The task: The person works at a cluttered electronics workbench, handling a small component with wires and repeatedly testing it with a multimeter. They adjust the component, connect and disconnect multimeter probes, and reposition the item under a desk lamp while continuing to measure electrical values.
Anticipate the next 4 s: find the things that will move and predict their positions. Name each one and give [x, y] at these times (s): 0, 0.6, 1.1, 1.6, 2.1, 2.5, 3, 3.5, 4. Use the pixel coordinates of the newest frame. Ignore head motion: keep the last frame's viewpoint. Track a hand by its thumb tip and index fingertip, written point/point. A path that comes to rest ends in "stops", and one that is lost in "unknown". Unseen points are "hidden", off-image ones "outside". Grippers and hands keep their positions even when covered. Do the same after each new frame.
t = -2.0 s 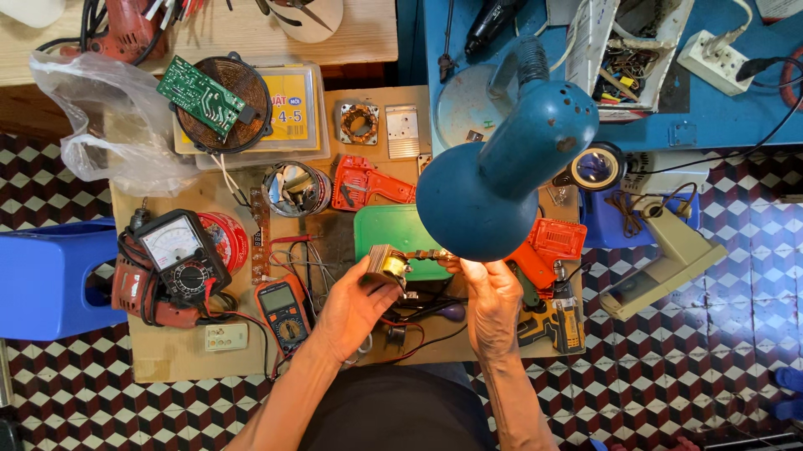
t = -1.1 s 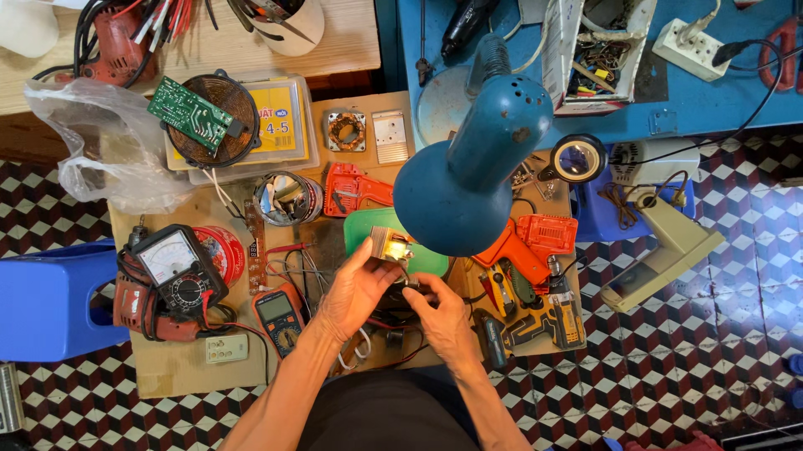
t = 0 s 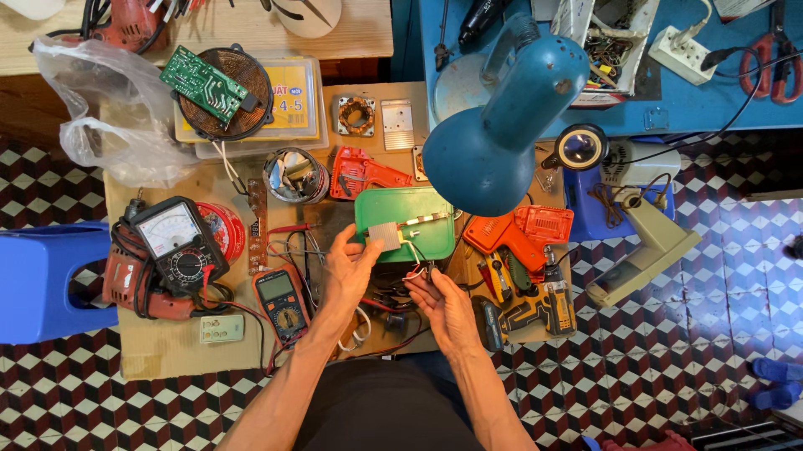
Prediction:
small transformer with wires and switch: [386, 237] [377, 253] stops
left hand: [379, 244]/[353, 226] [394, 289]/[400, 282] [398, 288]/[406, 288] [403, 289]/[405, 285] [403, 288]/[406, 285] [403, 286]/[407, 283] [401, 285]/[401, 271] [406, 279]/[406, 272] [402, 274]/[406, 276]
right hand: [437, 271]/[421, 273] [435, 285]/[422, 282] [424, 290]/[429, 279] stops

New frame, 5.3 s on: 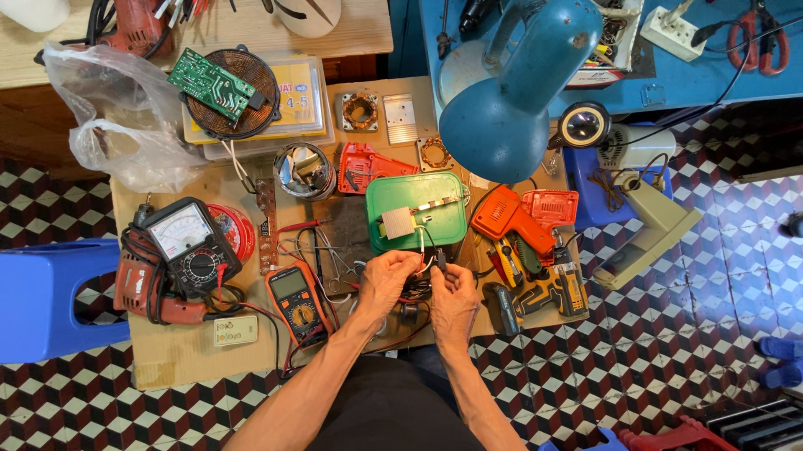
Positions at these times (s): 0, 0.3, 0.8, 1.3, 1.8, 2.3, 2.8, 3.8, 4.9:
small transformer with wires and switch: [399, 223] [400, 222] [399, 224] [378, 235] [371, 235] stops
left hand: [416, 259]/[419, 262] [416, 258]/[419, 259] [420, 257]/[422, 258] [396, 280]/[392, 266] [285, 335]/[270, 336] [286, 323]/[281, 332] [285, 320]/[303, 322] [286, 329]/[299, 326] [284, 368]/[276, 356]
right hand: [435, 269]/[441, 268] [433, 269]/[439, 268] [442, 269]/[451, 265] [435, 294]/[447, 279] [361, 368]/[360, 352] [386, 374]/[387, 362] [386, 365]/[389, 354] [420, 360]/[424, 345] [271, 334]/[273, 326]

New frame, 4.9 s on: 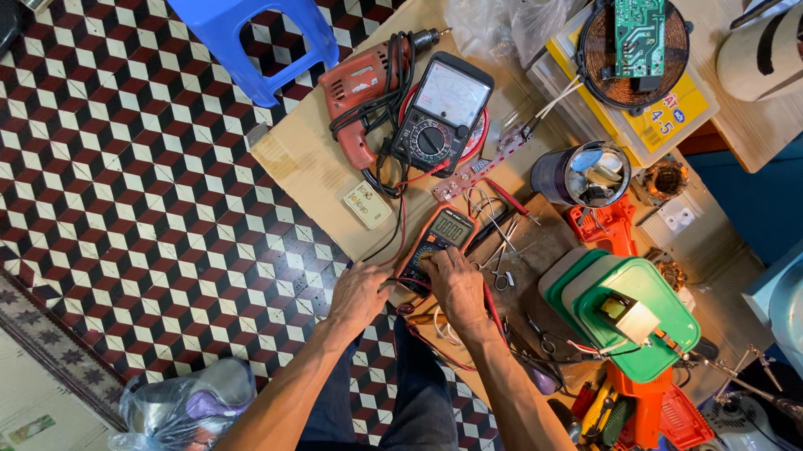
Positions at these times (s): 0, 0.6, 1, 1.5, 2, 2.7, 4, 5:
black multimeter probe with lead: hidden [384, 306] [384, 306] [384, 306] [391, 316] [359, 318] [417, 387] [640, 374]
orange digital multimeter: [439, 246] [439, 248] [437, 244] [438, 245] [424, 255] stops
left hand: [391, 290]/[392, 274] [369, 304]/[358, 299] [363, 300]/[363, 287] [362, 302]/[363, 293] [380, 296]/[376, 287] [377, 279]/[392, 265] [382, 308]/[402, 317] [381, 287]/[393, 301]
right hand: [424, 265]/[435, 263] [428, 269]/[437, 264] [428, 271]/[433, 259] [423, 261]/[434, 265] [415, 315]/[403, 315] [367, 311]/[355, 308] [461, 393]/[410, 368] [784, 337]/[722, 277]

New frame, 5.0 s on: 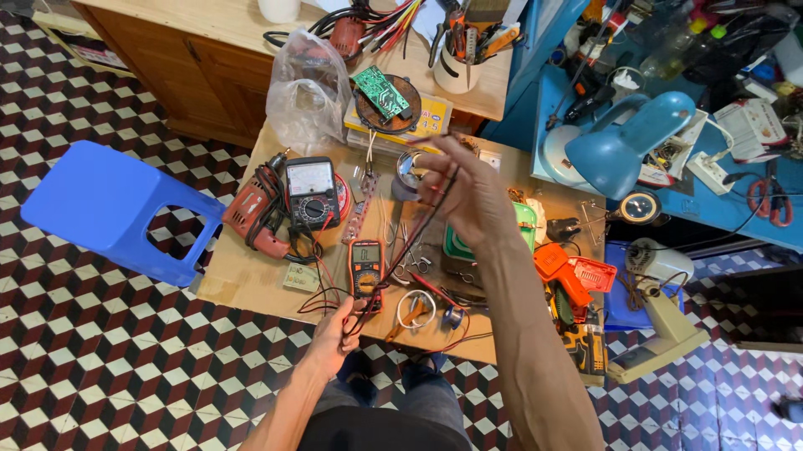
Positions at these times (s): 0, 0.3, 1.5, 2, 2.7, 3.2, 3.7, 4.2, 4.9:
black multimeter probe with lead: [439, 198] [728, 225] [511, 305] [499, 285] [472, 288] [475, 287] [476, 282] stops
red multimeter probe with lead: [429, 286] [429, 286] [429, 286] [429, 286] [499, 298] stops
left hand: [348, 301]/[364, 307] [361, 303]/[376, 312] [452, 276]/[451, 268] [475, 257]/[469, 254] [475, 264]/[469, 261] [478, 261]/[474, 261] [479, 258]/[474, 262] [482, 257]/[480, 260] [483, 258]/[482, 261]
right hand: [457, 142]/[440, 141] [719, 176]/[691, 149] [547, 309]/[529, 301] [524, 274]/[516, 264] [513, 266]/[501, 263] stops

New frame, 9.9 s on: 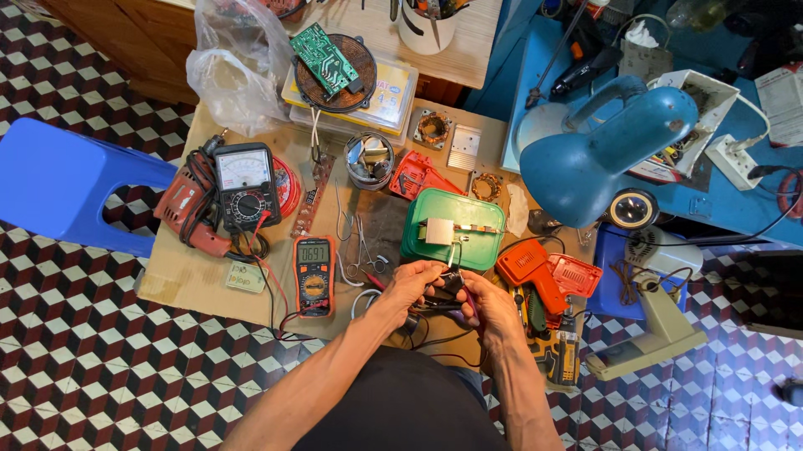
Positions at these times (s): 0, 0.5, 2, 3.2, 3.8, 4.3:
left hand: [439, 267]/[444, 271] [439, 267]/[444, 271] [440, 267]/[444, 271] [440, 266]/[445, 272] [441, 267]/[445, 272] [431, 292]/[432, 291]

